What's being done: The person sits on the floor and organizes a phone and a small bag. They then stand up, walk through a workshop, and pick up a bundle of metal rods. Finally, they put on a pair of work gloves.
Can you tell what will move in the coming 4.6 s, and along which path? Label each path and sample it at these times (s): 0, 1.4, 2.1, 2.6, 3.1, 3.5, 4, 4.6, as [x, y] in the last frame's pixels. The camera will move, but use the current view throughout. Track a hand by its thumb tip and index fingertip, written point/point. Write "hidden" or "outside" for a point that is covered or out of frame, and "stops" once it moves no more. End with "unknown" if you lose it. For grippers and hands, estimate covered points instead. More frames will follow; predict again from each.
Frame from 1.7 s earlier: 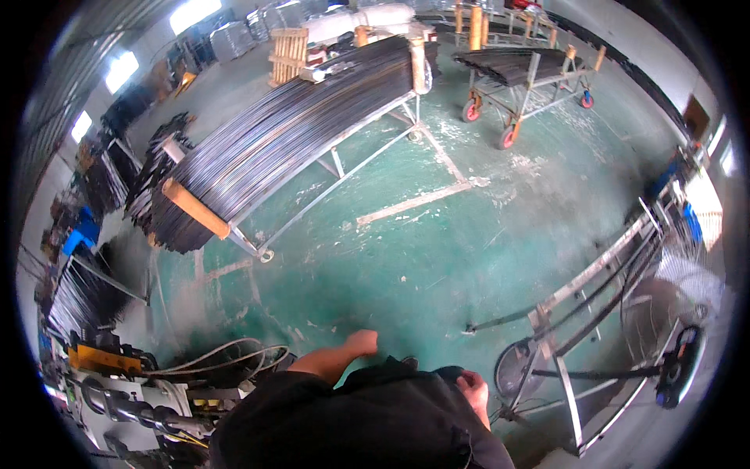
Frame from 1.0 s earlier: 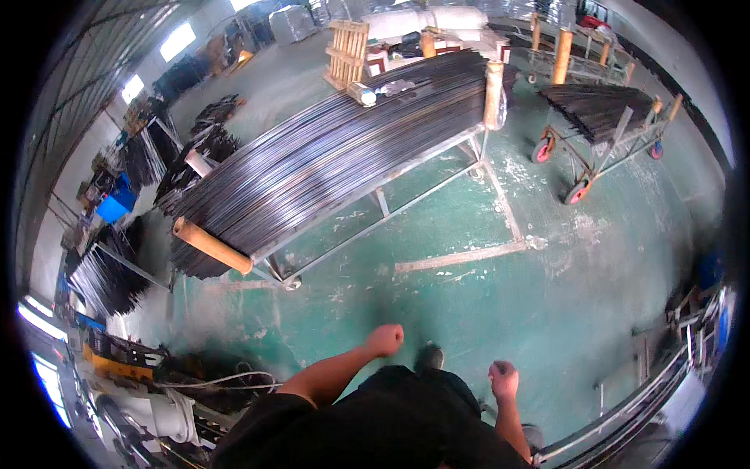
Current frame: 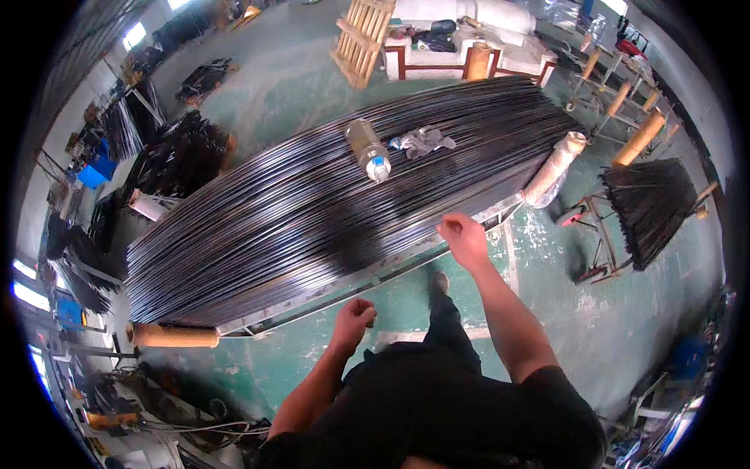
grey work glove with blue cuff: [412, 143] [425, 173] [416, 183] [418, 185] [420, 179] [413, 172] [417, 158] [438, 133]
left hand: [374, 308]/[373, 307] [410, 171]/[410, 171] [408, 193]/[405, 192] [414, 192]/[413, 195] [416, 178]/[409, 177] [414, 189]/[406, 181] [400, 189]/[400, 181] [436, 158]/[428, 148]
right hand: [439, 228]/[446, 219] [416, 158]/[412, 161] [401, 166]/[400, 167] [411, 196]/[424, 194] [420, 182]/[418, 189] [425, 183]/[423, 180] [420, 175]/[422, 174] [446, 146]/[446, 143]

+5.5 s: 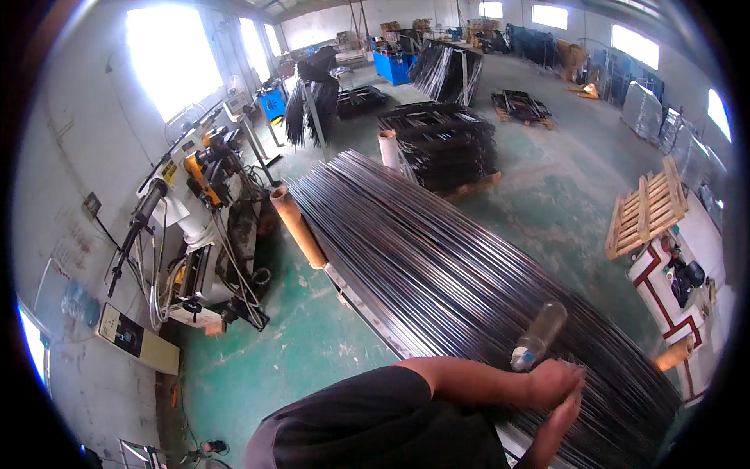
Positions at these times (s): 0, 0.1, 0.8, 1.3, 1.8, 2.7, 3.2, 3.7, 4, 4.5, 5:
grey work glove with blue cuff: [574, 366] [574, 361] [568, 369] [594, 358] [577, 367] [616, 373] [595, 375] [597, 380] [603, 384] [613, 400] [597, 389]
left hand: [562, 395]/[573, 376] [563, 392]/[575, 371] [558, 396]/[565, 384] [566, 384]/[570, 376] [558, 389]/[563, 384] [571, 387]/[581, 376] [574, 375]/[580, 368] [572, 395]/[581, 383] [553, 394]/[563, 388] [575, 413]/[585, 397] [572, 403]/[572, 399]
right hand: [583, 381]/[574, 373] [580, 381]/[574, 374] [569, 387]/[568, 386] [597, 355]/[594, 346] [573, 368]/[572, 355] [631, 359]/[633, 346] [592, 352]/[605, 346] [629, 375]/[616, 354] [634, 380]/[635, 365] [640, 398]/[640, 379] [619, 376]/[614, 361]

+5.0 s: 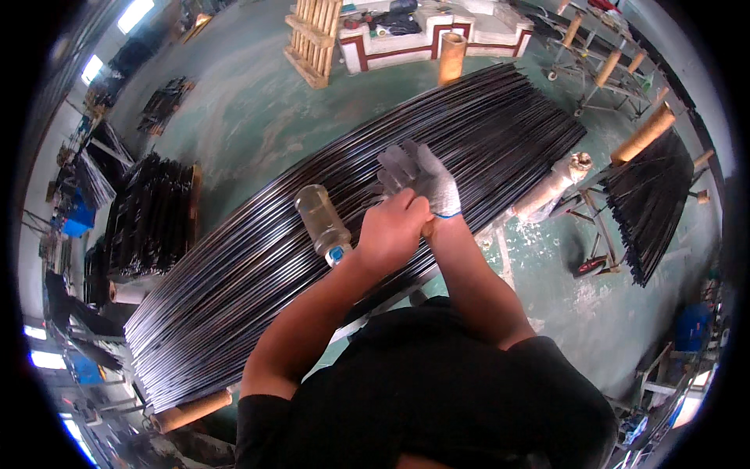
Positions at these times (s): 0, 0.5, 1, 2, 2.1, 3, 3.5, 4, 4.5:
grey work glove with blue cuff: [427, 179] [420, 187] [446, 186] [432, 201] [432, 205] [430, 245] [425, 255] [420, 250] [412, 243]
grey work glove with blue cuff: [386, 191] [386, 191] [386, 191] [372, 216] [374, 215] [393, 258] [385, 247] [370, 235] [368, 224]
left hand: [425, 217]/[418, 218] [394, 210]/[393, 191] [431, 241]/[429, 226] [385, 243]/[376, 226] [390, 245]/[381, 233] [390, 254]/[386, 250] [389, 253]/[378, 234] [369, 253]/[374, 236] [354, 244]/[356, 233]
right hand: [426, 147]/[407, 143] [412, 160]/[416, 138] [441, 149]/[433, 128] [399, 197]/[393, 205] [396, 190]/[390, 203] [390, 235]/[397, 240] [387, 238]/[387, 247] [394, 241]/[396, 236] [375, 231]/[373, 229]

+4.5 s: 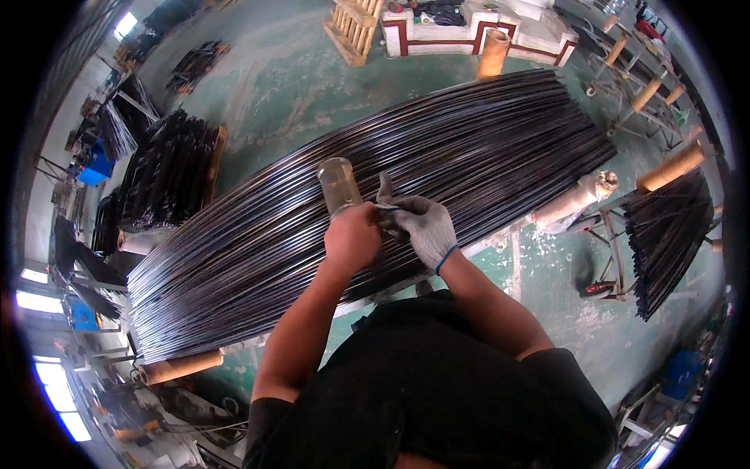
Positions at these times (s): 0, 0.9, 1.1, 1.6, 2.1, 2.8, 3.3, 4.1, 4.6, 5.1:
grey work glove with blue cuff: [428, 231] [420, 240] [412, 254] [415, 234] [411, 236] [408, 224] [420, 235] [430, 237] [433, 220] [433, 209]
grey work glove with blue cuff: [387, 204] [389, 213] [386, 221] [383, 214] [392, 185] [406, 169] [407, 171] [395, 180] [382, 151] [389, 178]
left hand: [370, 223]/[373, 212] [376, 230]/[379, 228] [370, 224]/[379, 217] [385, 219]/[394, 214] [380, 181]/[399, 176] [397, 163]/[417, 152] [395, 163]/[421, 155] [380, 133]/[451, 149] [375, 142]/[401, 117] [392, 162]/[415, 158]
right hand: [393, 212]/[391, 210] [387, 233]/[388, 233] [380, 248]/[385, 244] [379, 217]/[385, 216] [370, 224]/[377, 220] [366, 208]/[373, 205] [373, 219]/[392, 214] [377, 233]/[396, 222] [398, 209]/[408, 209] [403, 197]/[406, 176]

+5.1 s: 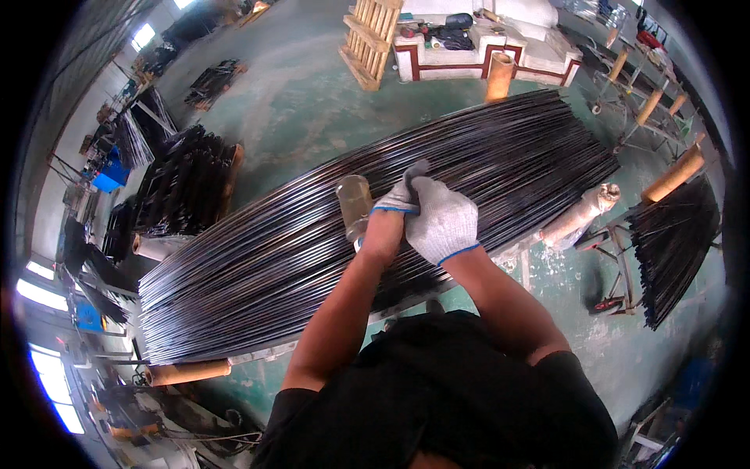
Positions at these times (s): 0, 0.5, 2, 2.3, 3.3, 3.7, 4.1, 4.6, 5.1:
grey work glove with blue cuff: [443, 222] [442, 238] [439, 227] [433, 223] [429, 245] [437, 230] [442, 224] [410, 191] [385, 262]
grey work glove with blue cuff: [402, 193] [415, 208] [398, 183] [385, 164] [386, 190] [375, 202] [379, 212] [363, 198] [351, 226]
left hand: [405, 178]/[426, 175] [440, 209]/[452, 191] [406, 164]/[430, 148] [395, 138]/[415, 115] [413, 153]/[409, 166] [399, 206]/[390, 202] [402, 220]/[396, 216] [401, 197]/[398, 189] [384, 211]/[373, 198]
right hand: [415, 211]/[418, 192] [415, 231]/[409, 222] [401, 220]/[413, 206] [403, 213]/[409, 209] [389, 239]/[402, 236] [387, 234]/[407, 218] [396, 236]/[409, 227] [381, 193]/[386, 184] [355, 272]/[343, 261]

